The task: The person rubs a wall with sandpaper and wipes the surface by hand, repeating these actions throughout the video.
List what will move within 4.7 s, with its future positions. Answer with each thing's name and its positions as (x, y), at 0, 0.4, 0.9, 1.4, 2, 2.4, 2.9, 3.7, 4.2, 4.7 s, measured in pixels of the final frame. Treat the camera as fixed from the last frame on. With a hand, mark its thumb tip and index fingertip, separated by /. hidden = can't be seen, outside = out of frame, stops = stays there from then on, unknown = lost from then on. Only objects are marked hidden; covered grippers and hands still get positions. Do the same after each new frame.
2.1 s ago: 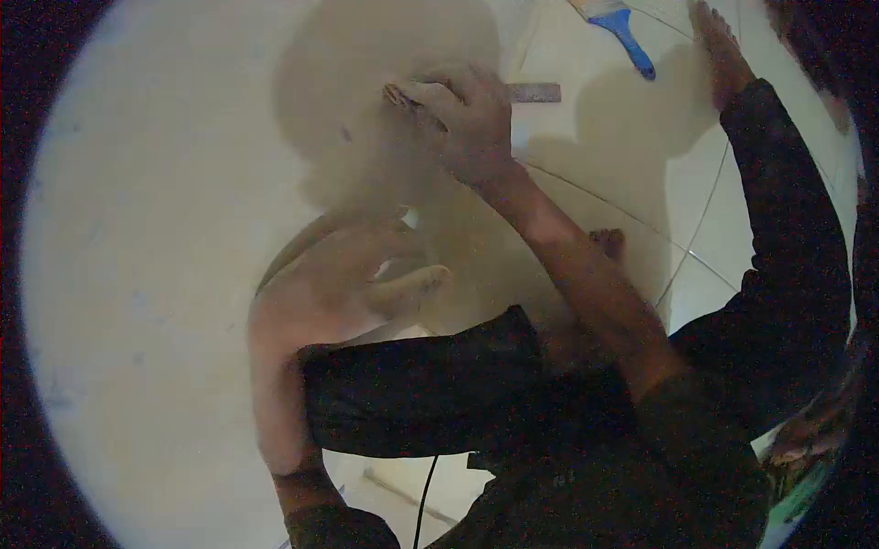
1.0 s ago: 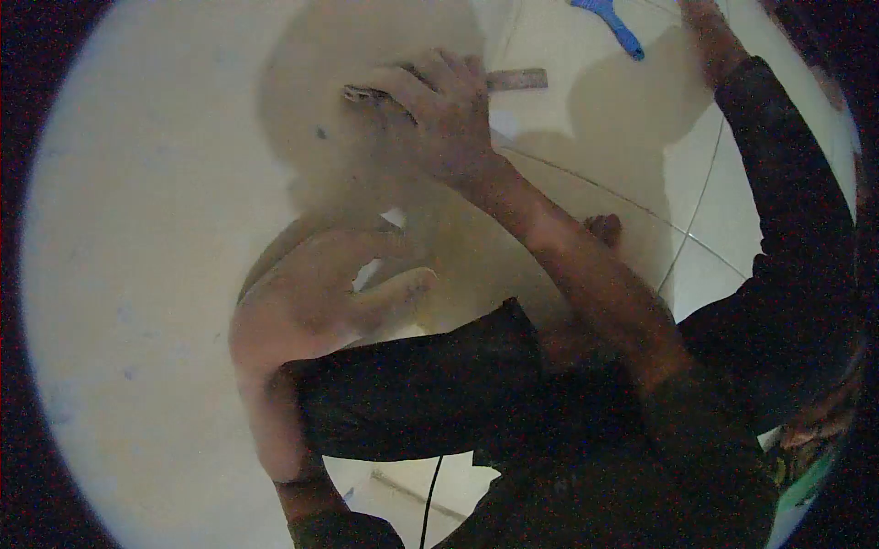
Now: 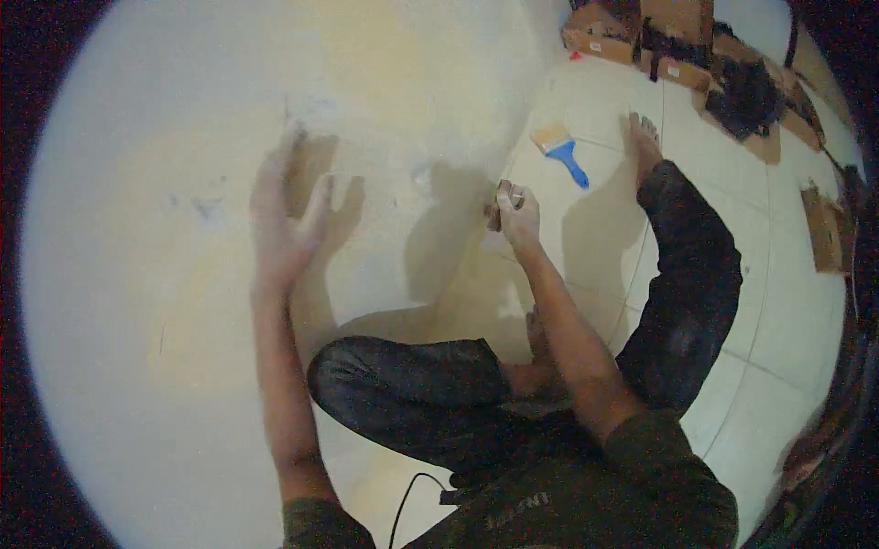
folded brown sandpaper: (499, 207) (477, 215) (418, 247) (396, 295) (351, 341) (384, 343) (440, 339) (692, 414) (679, 398) (634, 153)
left hand: (330, 184)/(306, 137) (108, 271)/(69, 251) (123, 315)/(70, 300) (135, 286)/(75, 270) (124, 206)/(69, 158) (128, 209)/(75, 164) (244, 226)/(193, 165) (275, 235)/(255, 186) (242, 238)/(198, 202) (180, 232)/(127, 214)
right hand: (498, 187)/(499, 197) (479, 193)/(477, 210) (414, 231)/(415, 234) (381, 275)/(381, 289) (335, 339)/(353, 357) (364, 342)/(378, 358) (435, 317)/(423, 333) (702, 397)/(713, 388) (689, 381)/(697, 374) (620, 141)/(621, 130)

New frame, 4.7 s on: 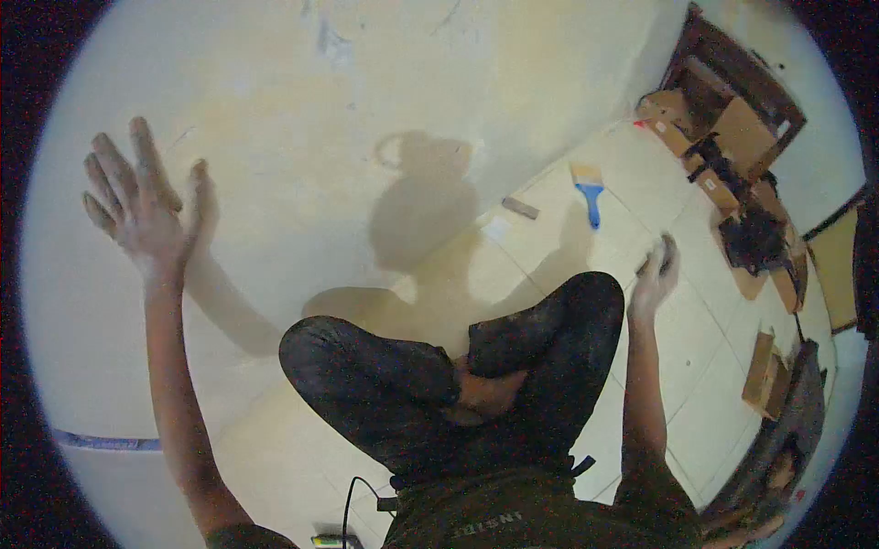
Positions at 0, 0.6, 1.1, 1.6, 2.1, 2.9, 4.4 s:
folded brown sandpaper: (662, 258) (534, 248) (537, 268) (524, 276) stops
left hand: (207, 146)/(149, 99) (402, 225)/(417, 187) (474, 311)/(478, 277) (470, 314)/(464, 276) (470, 315)/(461, 276) (468, 313)/(454, 273) (473, 317)/(453, 273)
right hand: (657, 244)/(660, 233) (527, 240)/(528, 238) (529, 260)/(532, 259) (512, 262)/(518, 266) stops

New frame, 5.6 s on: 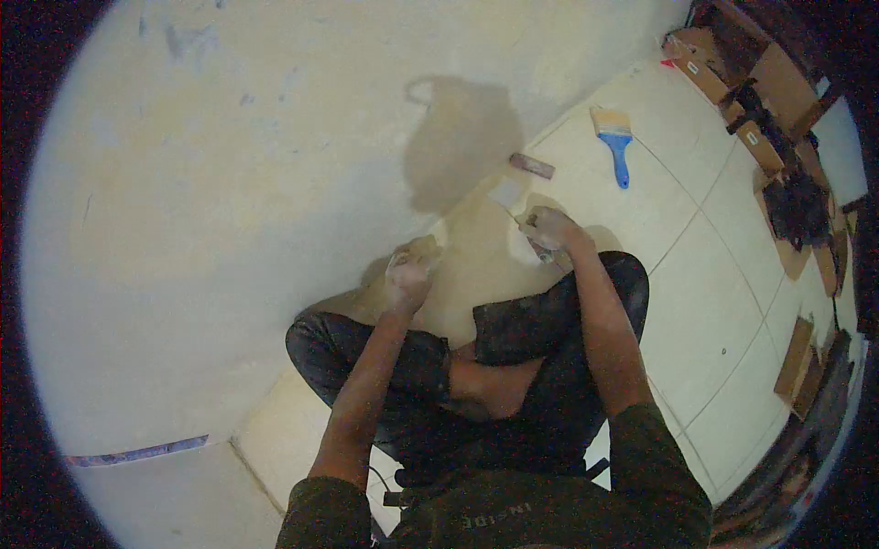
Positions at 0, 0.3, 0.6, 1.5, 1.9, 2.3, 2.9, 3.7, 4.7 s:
folded brown sandpaper: (537, 240) (540, 240) (539, 241) (518, 118) (481, 119) (481, 105) (462, 110) (503, 88) (503, 107)
left hand: (426, 272)/(434, 257) (424, 270)/(430, 256) (424, 271)/(435, 248) (157, 207)/(108, 188) (162, 183)/(87, 156) (172, 184)/(102, 149) (169, 188)/(102, 154) (175, 191)/(103, 161) (184, 189)/(113, 159)
right hand: (521, 228)/(534, 232) (520, 234)/(532, 226) (520, 233)/(535, 235) (503, 111)/(517, 117) (468, 111)/(477, 104) (475, 99)/(482, 93) (471, 102)/(473, 94) (492, 93)/(492, 74) (503, 95)/(513, 89)

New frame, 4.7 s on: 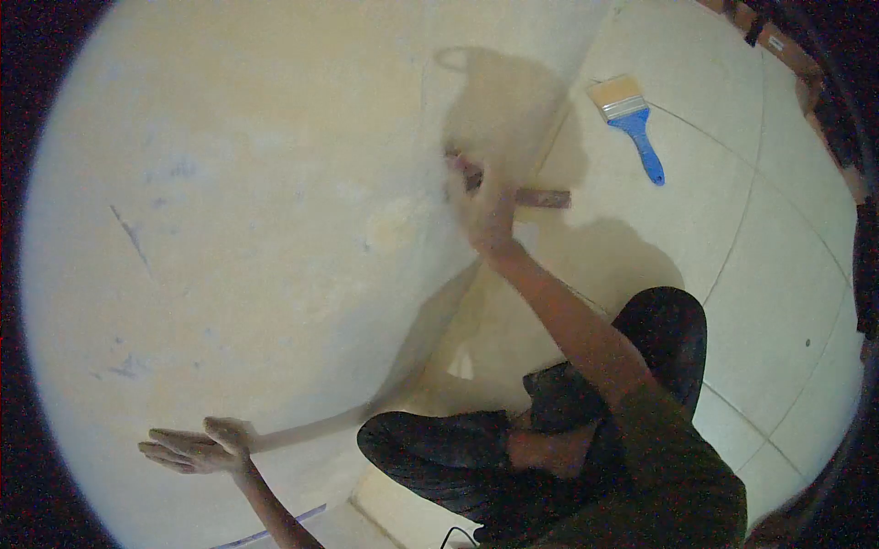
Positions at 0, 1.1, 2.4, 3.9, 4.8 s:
folded brown sandpaper: (463, 173) (472, 152) (502, 162) (483, 126) (460, 145)
left hand: (205, 419)/(150, 428) (205, 426)/(151, 434) (214, 428)/(155, 439) (243, 399)/(177, 414) (252, 409)/(188, 426)
right hand: (456, 158)/(467, 141) (470, 130)/(482, 136) (508, 148)/(519, 141) (496, 121)/(516, 105) (464, 126)/(477, 115)

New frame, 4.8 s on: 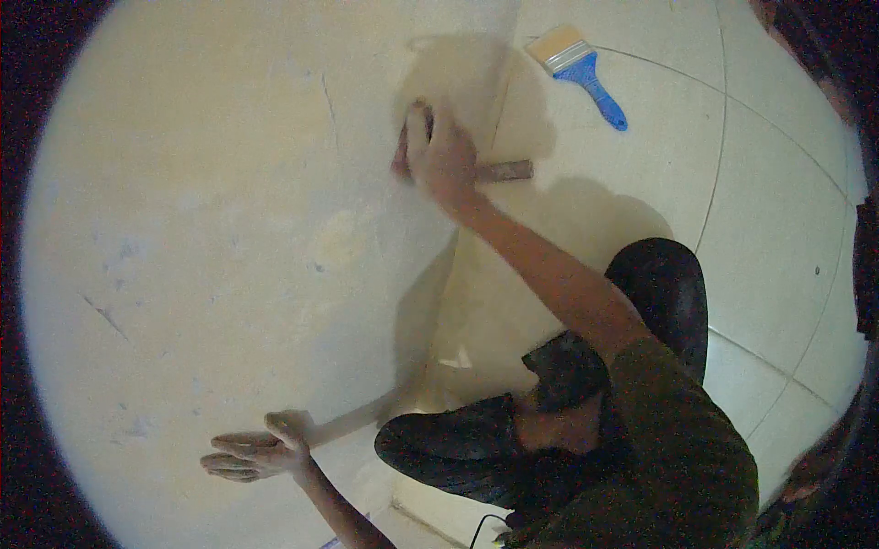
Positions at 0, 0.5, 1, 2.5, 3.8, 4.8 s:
folded brown sandpaper: (408, 141) (441, 121) (447, 127) (437, 116) (408, 90) (415, 77)
left hand: (265, 418)/(211, 443) (266, 417)/(208, 442) (260, 407)/(206, 432) (246, 393)/(187, 414) (252, 394)/(195, 413) (260, 384)/(205, 400)
right hand: (407, 123)/(419, 109) (436, 102)/(451, 102) (452, 105)/(464, 109) (435, 103)/(450, 99) (402, 74)/(419, 71) (420, 44)/(439, 55)

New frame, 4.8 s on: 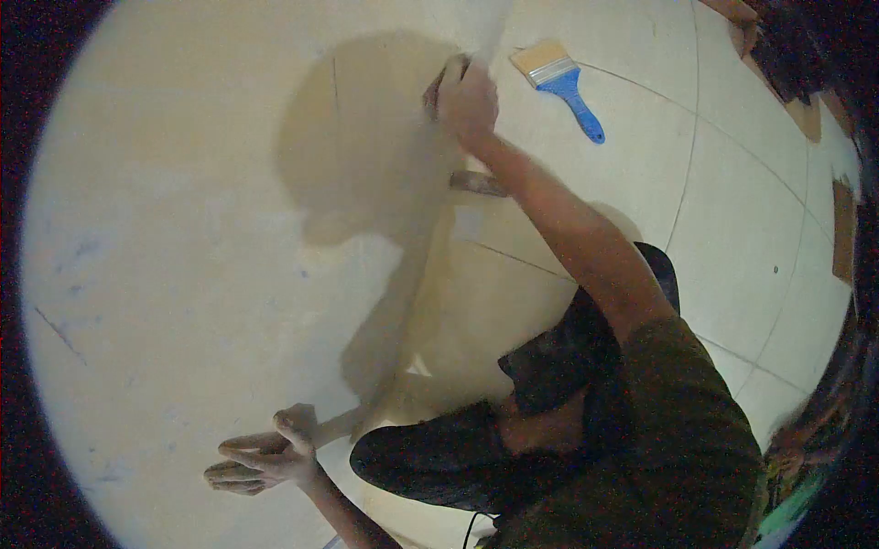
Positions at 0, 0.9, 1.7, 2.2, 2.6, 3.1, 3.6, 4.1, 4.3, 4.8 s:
folded brown sandpaper: (438, 91) (441, 82) (428, 106) (425, 103) (426, 101) (422, 109) (417, 112) (417, 111) (440, 96) (439, 105)
right hand: (452, 59)/(461, 71) (451, 56)/(453, 70) (444, 70)/(453, 82) (442, 70)/(449, 77) (437, 72)/(448, 80) (435, 75)/(448, 83) (436, 78)/(448, 78) (436, 79)/(444, 81) (440, 77)/(449, 82) (443, 88)/(454, 87)

